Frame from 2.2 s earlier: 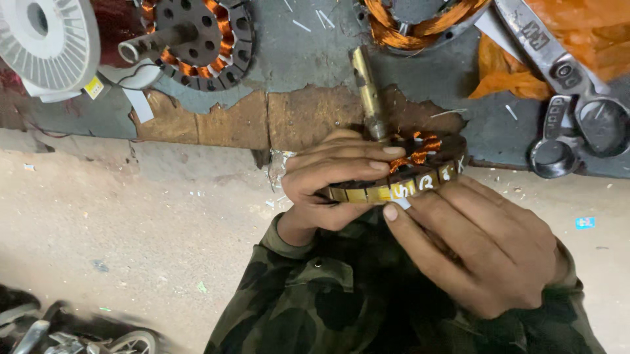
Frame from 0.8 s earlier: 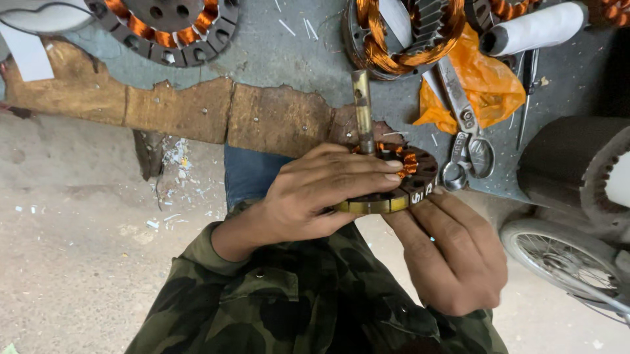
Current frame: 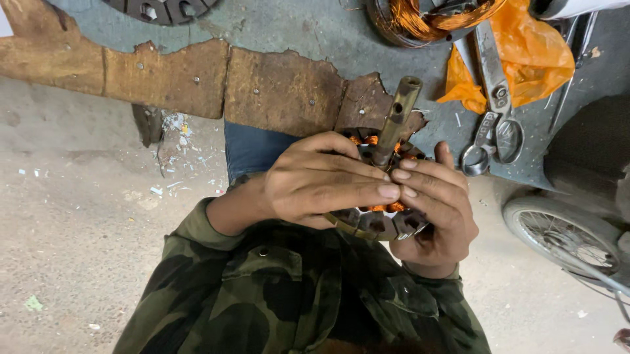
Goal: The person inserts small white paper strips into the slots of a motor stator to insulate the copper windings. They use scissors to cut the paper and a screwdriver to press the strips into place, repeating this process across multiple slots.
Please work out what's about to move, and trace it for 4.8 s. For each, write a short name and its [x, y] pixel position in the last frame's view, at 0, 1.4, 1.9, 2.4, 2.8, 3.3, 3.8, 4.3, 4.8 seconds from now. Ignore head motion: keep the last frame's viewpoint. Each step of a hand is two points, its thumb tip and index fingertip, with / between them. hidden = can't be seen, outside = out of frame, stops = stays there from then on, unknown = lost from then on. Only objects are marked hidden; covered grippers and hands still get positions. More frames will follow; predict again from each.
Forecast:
copper-wound stator with shaft and lettered yellow rim: [379, 192] [383, 166] [384, 159] [387, 143] [390, 140] [382, 134] [366, 145] [361, 148] [379, 151]
small white paper strip: hidden hidden hidden hidden hidden [463, 249] [462, 255] [462, 259] [408, 184]
left hand: [330, 232]/[383, 187] [377, 201]/[393, 161] [382, 191]/[401, 148] [382, 174]/[401, 127] [383, 177]/[401, 126] [378, 160]/[389, 116] [361, 169]/[364, 129] [359, 173]/[361, 128] [372, 175]/[382, 134]
right hand: [395, 205]/[407, 185] [379, 181]/[405, 189] [384, 189]/[413, 172] [421, 186]/[431, 175] [405, 159]/[420, 150] [466, 268]/[465, 236] outside [476, 262]/[480, 257] [397, 187]/[412, 199]

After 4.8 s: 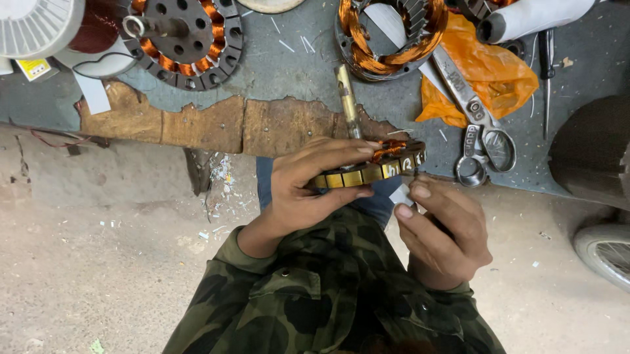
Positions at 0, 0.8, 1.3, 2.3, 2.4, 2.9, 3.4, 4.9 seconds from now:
copper-wound stator with shaft and lettered yellow rim: [367, 167] [370, 172] [373, 169] [372, 171] [372, 171] [373, 175] [373, 186] [383, 186]
small white paper strip: [401, 196] [387, 192] [395, 190] hidden hidden hidden hidden hidden
left hand: [366, 190]/[365, 152] [364, 196]/[367, 162] [371, 195]/[372, 157] [372, 195]/[371, 159] [371, 197]/[370, 159] [375, 203]/[375, 166] [375, 224]/[372, 178] [385, 215]/[387, 176]
right hand: [393, 200]/[403, 208] [392, 202]/[389, 187] [395, 203]/[396, 192] [397, 200]/[388, 182] [401, 209]/[388, 184] [401, 211]/[391, 186] [381, 207]/[428, 167] [376, 211]/[405, 201]

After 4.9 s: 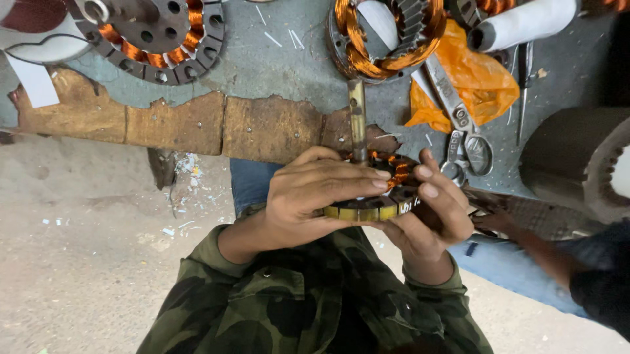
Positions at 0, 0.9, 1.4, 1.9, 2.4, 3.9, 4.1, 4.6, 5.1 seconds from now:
copper-wound stator with shaft and lettered yellow rim: [372, 191] [360, 212] [360, 212] [369, 197] [380, 186] [359, 177] [362, 173] [355, 168] [356, 159]
black-handled screwdriver: [524, 87] [524, 87] [524, 87] [524, 87] [524, 87] [524, 87] [524, 87] [524, 87] [581, 113]
left hand: [374, 221]/[378, 183] [354, 233]/[365, 223] [354, 235]/[364, 224] [372, 225]/[376, 192] [388, 217]/[390, 172] [355, 204]/[354, 165] [365, 195]/[363, 156] [350, 184]/[349, 151] [359, 176]/[355, 144]
right hand: [363, 215]/[393, 206] [365, 255]/[395, 241] [377, 234]/[403, 243] [369, 218]/[390, 229] [393, 208]/[420, 196] [370, 178]/[377, 191] [366, 172]/[377, 177] [543, 106]/[555, 88] [555, 125]/[603, 93]

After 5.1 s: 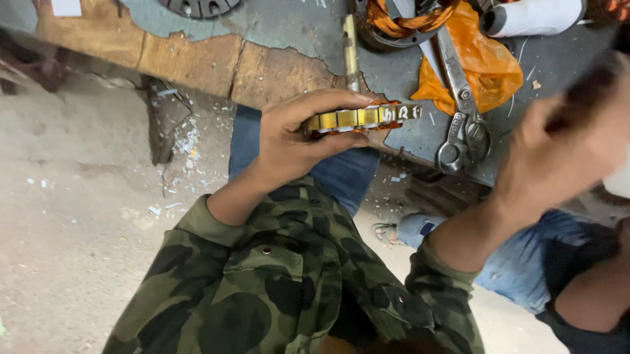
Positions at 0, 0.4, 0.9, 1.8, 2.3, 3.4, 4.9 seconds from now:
copper-wound stator with shaft and lettered yellow rim: [360, 117] [363, 104] [362, 106] [348, 93] [341, 100] [352, 126] [345, 128]
black-handled screwdriver: [581, 98] [500, 168] [461, 95] [429, 114] [412, 126] [493, 181] [489, 168]
left hand: [360, 138]/[362, 98] [370, 128]/[365, 87] [373, 131]/[369, 85] [347, 103]/[333, 69] [328, 111]/[311, 75] [354, 151]/[353, 95] [351, 148]/[362, 114]
right hand: [554, 122]/[602, 88] [546, 195]/[574, 163] [525, 95]/[517, 55] [465, 134]/[507, 114] [438, 150]/[470, 134] [492, 188]/[570, 182] [487, 179]/[540, 164]

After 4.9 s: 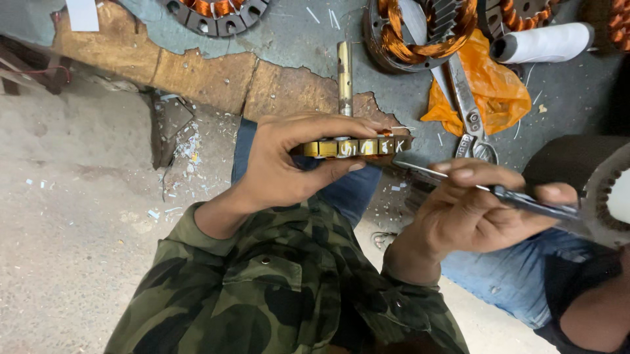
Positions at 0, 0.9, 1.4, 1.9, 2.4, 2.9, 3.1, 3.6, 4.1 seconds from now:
copper-wound stator with shaft and lettered yellow rim: [352, 147] [360, 157] [332, 130] [322, 76] [304, 80] [328, 85] stops
black-handled screwdriver: [494, 191] [425, 232] [497, 223] [523, 108] [530, 124] stops
large steel scissors: [472, 120] [472, 120] [472, 120] [472, 120] [471, 131] [515, 192] [505, 222] [492, 250] [392, 225]
small white paper strip: hidden hidden hidden hidden hidden [457, 159] [457, 159] [445, 182] [446, 146]
left hand: [357, 166]/[370, 134] [370, 175]/[378, 140] [334, 141]/[338, 104] [311, 70]/[306, 36] [290, 81]/[259, 22] [345, 196]/[366, 189] [404, 191]/[434, 158] [397, 199]/[419, 188] [409, 158]/[417, 138]
right hand: [491, 200]/[543, 188] [402, 229]/[459, 249] [475, 214]/[537, 225] [500, 127]/[531, 106] [443, 177]/[473, 132] [458, 224]/[509, 185] [439, 215]/[490, 204] [426, 229]/[468, 229] [355, 240]/[384, 220]

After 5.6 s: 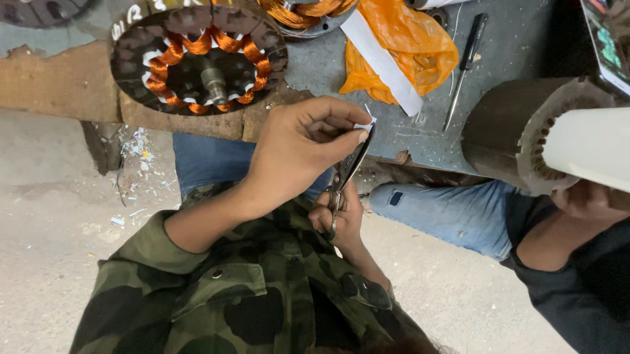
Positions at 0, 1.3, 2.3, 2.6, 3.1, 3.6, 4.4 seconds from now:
copper-wound stator with shaft and lettered yellow rim: [201, 61] [201, 61] [201, 61] [201, 61] [229, 40] [253, 125] [254, 130]
large steel scissors: [342, 182] [343, 184] [397, 71] [383, 72] stops
small white paper strip: [363, 128] [360, 123] [333, 146] [337, 161] [353, 130] [262, 169] [248, 162]
left hand: [362, 134]/[366, 118] [360, 140]/[368, 104] [323, 144]/[335, 119] [328, 168]/[338, 143] [231, 57]/[215, 2] [249, 156]/[238, 110] [241, 162]/[241, 120]
right hand: [313, 213]/[337, 162] [317, 205]/[342, 163] [415, 118]/[422, 85] [355, 153]/[359, 150] [364, 131]/[383, 116] [275, 177]/[280, 179] [272, 176]/[260, 163]

